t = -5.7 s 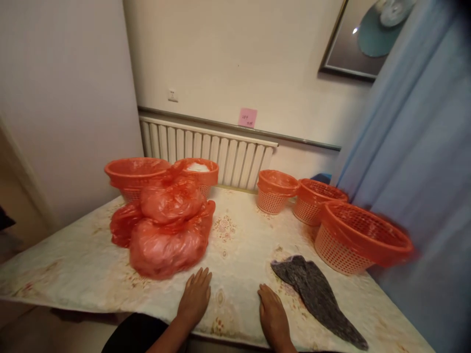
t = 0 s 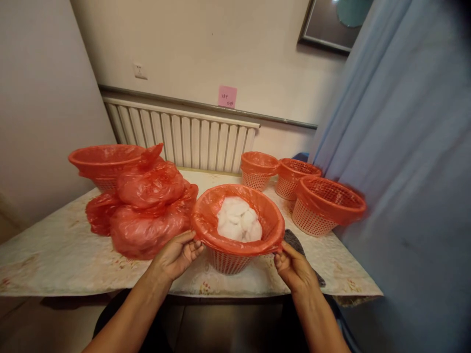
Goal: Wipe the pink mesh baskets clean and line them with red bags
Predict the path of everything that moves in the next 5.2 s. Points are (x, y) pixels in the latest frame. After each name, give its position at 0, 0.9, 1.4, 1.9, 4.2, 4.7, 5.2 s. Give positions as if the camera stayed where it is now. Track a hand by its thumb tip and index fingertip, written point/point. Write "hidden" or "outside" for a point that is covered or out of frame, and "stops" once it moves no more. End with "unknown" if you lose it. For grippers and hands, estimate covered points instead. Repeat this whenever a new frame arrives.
left hand: (197, 235)/(196, 233) (204, 246)/(202, 239) (206, 249)/(210, 249) (220, 225)/(219, 231) unknown
right hand: (278, 242)/(283, 242) (274, 242)/(270, 248) (268, 247)/(265, 257) (283, 236)/(273, 245) (266, 196)/(267, 196) (262, 187)/(262, 185) (264, 174)/(263, 171)

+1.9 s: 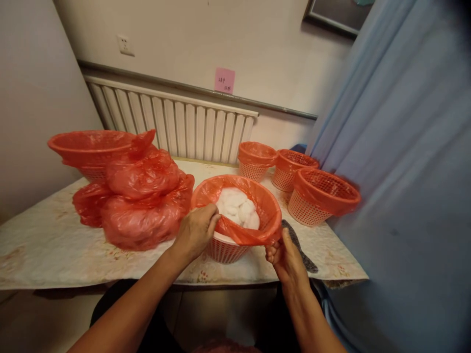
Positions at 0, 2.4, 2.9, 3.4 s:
right hand: (282, 227)/(272, 235) (264, 187)/(265, 187) (260, 178)/(260, 176) (263, 164)/(262, 162)

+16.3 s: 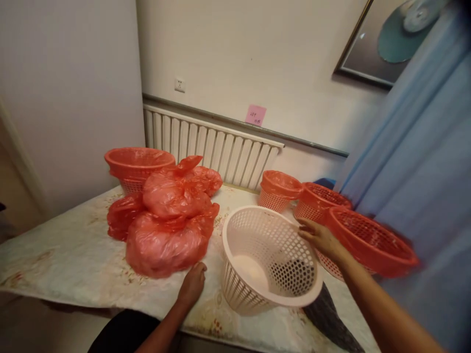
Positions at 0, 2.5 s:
pink mesh basket: (266, 261) (291, 275)
dark gray cloth: (325, 314) (355, 300)
left hand: (201, 274)/(207, 274) (248, 260)/(251, 236)
right hand: (298, 231)/(294, 219) (343, 288)/(340, 283)

